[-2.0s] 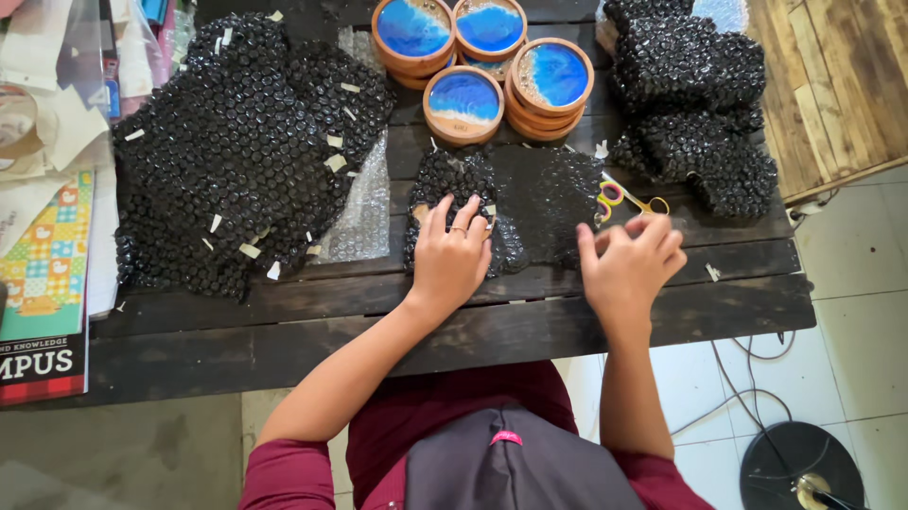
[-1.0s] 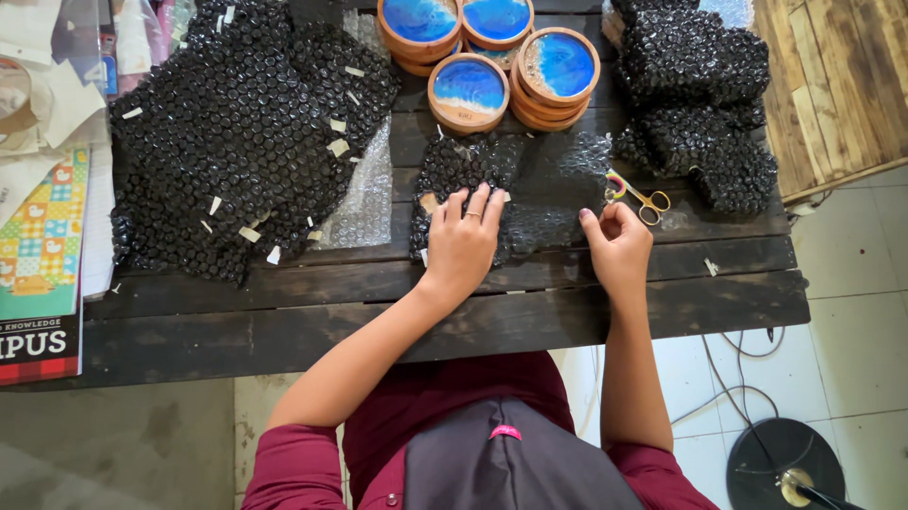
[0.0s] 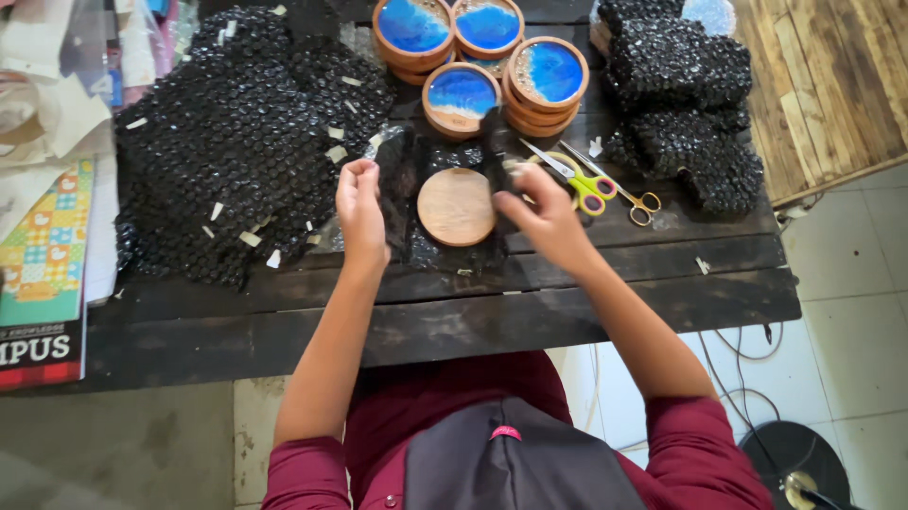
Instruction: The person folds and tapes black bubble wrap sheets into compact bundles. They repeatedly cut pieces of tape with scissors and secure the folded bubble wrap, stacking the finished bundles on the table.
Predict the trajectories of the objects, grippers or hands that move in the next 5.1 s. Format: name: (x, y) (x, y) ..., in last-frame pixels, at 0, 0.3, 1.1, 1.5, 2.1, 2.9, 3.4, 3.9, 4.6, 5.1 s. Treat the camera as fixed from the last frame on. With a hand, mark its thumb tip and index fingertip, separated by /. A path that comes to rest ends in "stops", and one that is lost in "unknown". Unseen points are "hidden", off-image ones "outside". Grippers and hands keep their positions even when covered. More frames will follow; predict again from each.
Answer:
small black bubble wrap sheet: (447, 198) (421, 193) (408, 199) (408, 205) (411, 199) (430, 202) (441, 197) (449, 197) (442, 198) (443, 194)
left hand: (380, 171)/(380, 169) (348, 179)/(351, 178) (332, 187)/(326, 191) (331, 192)/(327, 193) (332, 188)/(328, 189) (418, 209)/(394, 177) (435, 203)/(419, 175) (429, 205)/(413, 185) (437, 215)/(424, 187) (445, 217)/(437, 193)
right hand: (500, 193)/(513, 197) (432, 225)/(446, 216) (422, 225)/(403, 203) (414, 225)/(410, 207) (412, 225)/(413, 200) (527, 192)/(520, 181) (526, 195)/(515, 192) (530, 191)/(527, 182) (470, 230)/(461, 206) (465, 231)/(455, 205)

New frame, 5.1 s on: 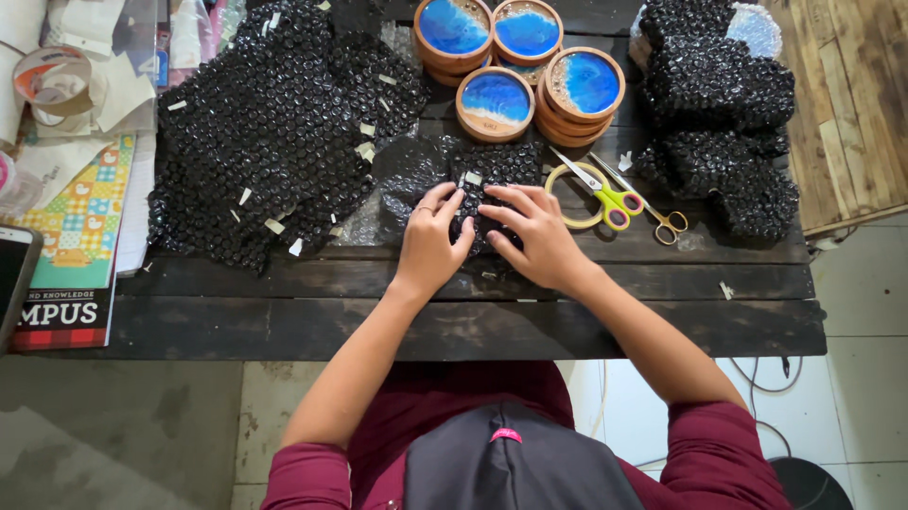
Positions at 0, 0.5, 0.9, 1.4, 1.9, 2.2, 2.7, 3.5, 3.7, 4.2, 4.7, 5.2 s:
small black bubble wrap sheet: (468, 195) (462, 197) (453, 198) (441, 192) (445, 191) (459, 195) (463, 195) stops
left hand: (468, 219)/(462, 194) (439, 211)/(436, 188) (390, 195)/(375, 199) (387, 177)/(385, 182) (411, 177)/(407, 180) (449, 181)/(445, 182) (483, 210)/(474, 206) (462, 216)/(453, 168) (472, 234)/(466, 173) (471, 237)/(477, 179) (471, 240)/(488, 194) (471, 241)/(490, 192)
right hand: (488, 234)/(480, 207) (483, 224)/(458, 197) (485, 223)/(455, 200) (454, 218)/(424, 197) (446, 223)/(426, 201) (489, 215)/(458, 180) (484, 208)/(503, 175) (486, 193)/(494, 201) (482, 197)/(496, 205) (502, 181)/(507, 185) (504, 184)/(513, 189) (506, 187)/(516, 184)

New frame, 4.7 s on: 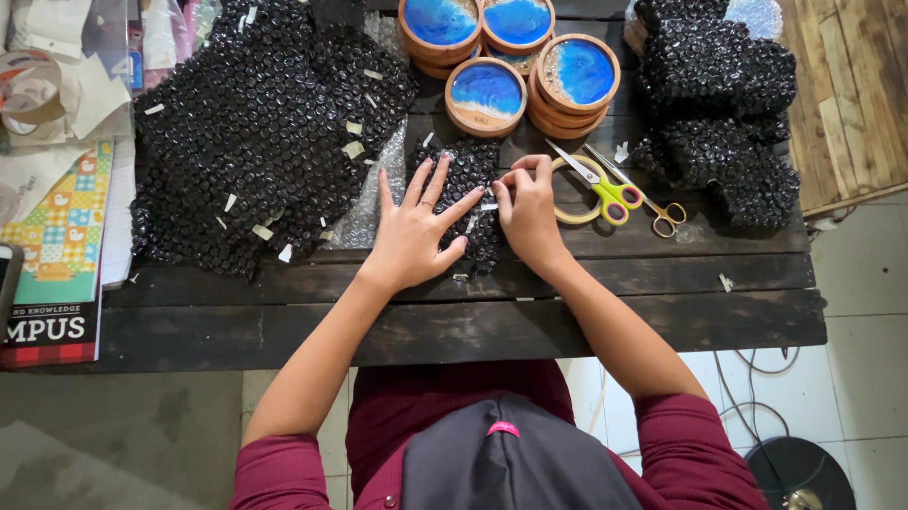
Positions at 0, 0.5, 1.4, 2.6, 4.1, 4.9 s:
small black bubble wrap sheet: (454, 203) (456, 201) (451, 204) (449, 194) (472, 211) (456, 210)
yellow-green handled scissors: (602, 188) (602, 188) (602, 188) (602, 188) (606, 188) (590, 150)
left hand: (465, 241)/(481, 193) (465, 241)/(483, 191) (450, 272)/(430, 228) (426, 244)/(426, 239) (487, 227)/(482, 158) (506, 205)/(517, 190)
right hand: (497, 181)/(507, 186) (500, 184)/(510, 181) (458, 209)/(450, 187) (433, 258)/(439, 250) (613, 215)/(619, 187) (594, 169)/(604, 145)

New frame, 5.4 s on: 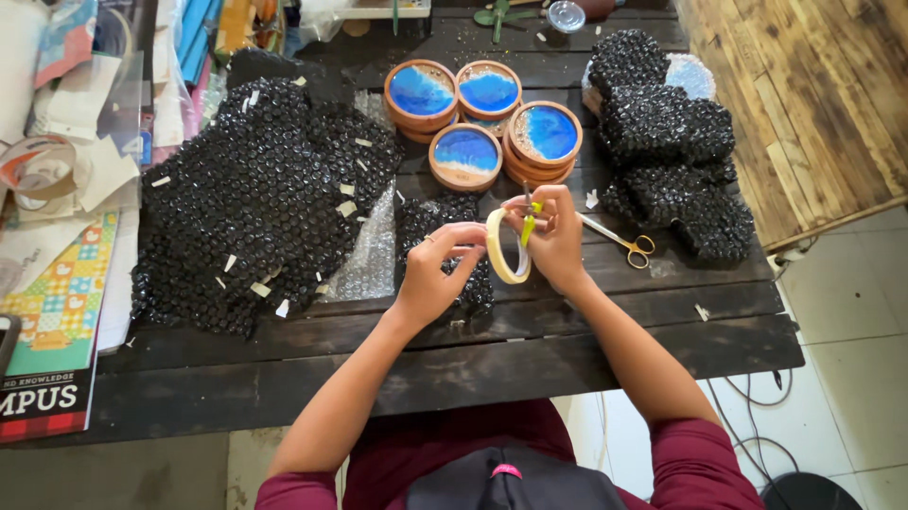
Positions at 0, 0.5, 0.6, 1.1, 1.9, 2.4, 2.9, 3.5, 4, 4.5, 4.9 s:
yellow-green handled scissors: (529, 214) (537, 232) (539, 235) (538, 234) (563, 253) (553, 248) (549, 251) (551, 244) (561, 222) (585, 211) (553, 196)
thin cream tape roll: (508, 245) (509, 261) (511, 261) (504, 269) (505, 273) (504, 280) (512, 290) (512, 284) (515, 273) (532, 219) (536, 222)
small piece of cream tape: hidden hidden hidden hidden hidden hidden hidden hidden (539, 212) (578, 162) (531, 180)
left hand: (479, 244)/(486, 232) (484, 246)/(480, 248) (486, 247)/(484, 252) (490, 229)/(489, 230) (511, 233)/(505, 235) (516, 240)/(507, 240) (522, 242)/(513, 246) (521, 235)/(517, 238) (494, 188)/(497, 207) (523, 206)/(500, 182) (495, 193)/(507, 163)
right hand: (503, 215)/(530, 199) (505, 227)/(532, 219) (508, 230)/(532, 225) (509, 233)/(531, 228) (581, 298)/(570, 242) (580, 287)/(577, 243) (574, 289)/(580, 246) (572, 294)/(564, 235) (562, 286)/(564, 216) (557, 229)/(590, 175) (537, 216)/(563, 178)

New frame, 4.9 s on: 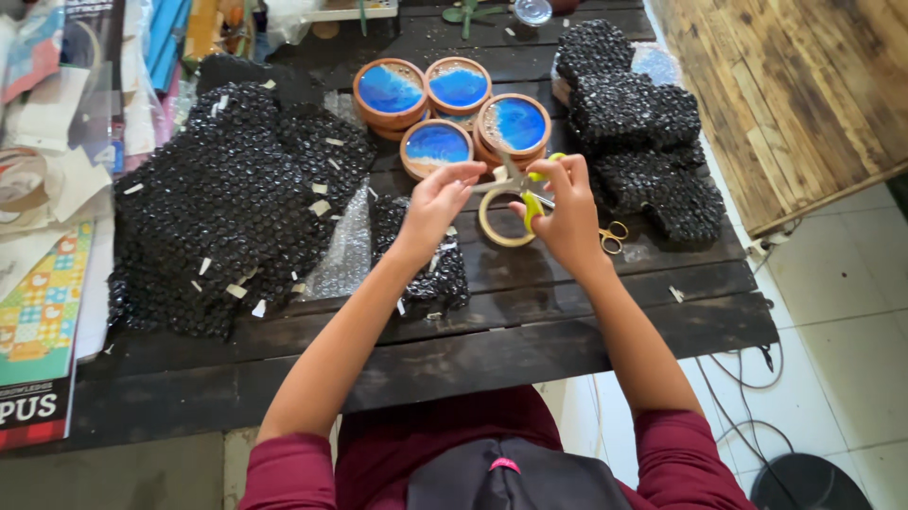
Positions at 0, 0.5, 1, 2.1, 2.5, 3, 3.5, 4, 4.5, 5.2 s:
small black bubble wrap sheet: (421, 255) (421, 255) (421, 255) (421, 255) (421, 255) (413, 254) (409, 250) (408, 244) stops
yellow-green handled scissors: (524, 188) (495, 217) (516, 218) (524, 213) stops
small piece of cream tape: (501, 173) (464, 218) (443, 199) (450, 232) (456, 239) (462, 247) (448, 296) (453, 297) (457, 304) (474, 279)
left hand: (467, 188)/(477, 158) (461, 215)/(460, 212) (438, 201)/(442, 199) (447, 241)/(453, 239) (448, 247)/(452, 246) (416, 251)/(418, 244) (402, 291)/(402, 285) (428, 306)/(426, 285) (434, 290)/(427, 289) (437, 297)/(428, 289)
right hand: (510, 208)/(532, 170) (509, 224)/(503, 194) (530, 224)/(523, 207) (466, 221)/(464, 220) (462, 241)/(457, 237) (460, 249)/(459, 248) (448, 288)/(450, 290) (454, 291)/(455, 292) (456, 299)/(457, 302) (474, 277)/(472, 281)

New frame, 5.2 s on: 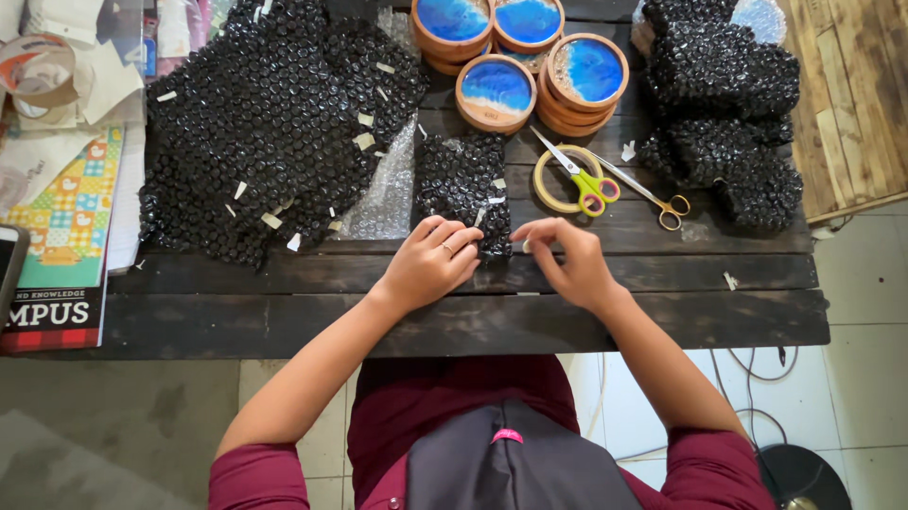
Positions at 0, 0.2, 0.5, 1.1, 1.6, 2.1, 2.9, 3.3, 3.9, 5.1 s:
small piece of cream tape: (526, 245) (521, 251) (513, 259) (515, 240) (494, 214) (484, 210) (481, 216) hidden hidden (453, 241)
left hand: (482, 259)/(474, 249) (480, 255)/(472, 251) (480, 246)/(476, 243) (484, 260)/(478, 237) (468, 245)/(482, 233) (468, 248)/(479, 228) (468, 246)/(478, 231) (466, 245)/(478, 231) (465, 245)/(479, 230) (419, 252)/(428, 240)
right hand: (527, 243)/(524, 247) (529, 244)/(524, 249) (520, 254)/(518, 258) (518, 235)/(517, 238) (498, 206)/(499, 210) (490, 200)/(489, 199) (485, 217)/(493, 213) (484, 215)/(493, 205) (478, 199)/(487, 194) (464, 238)/(467, 236)

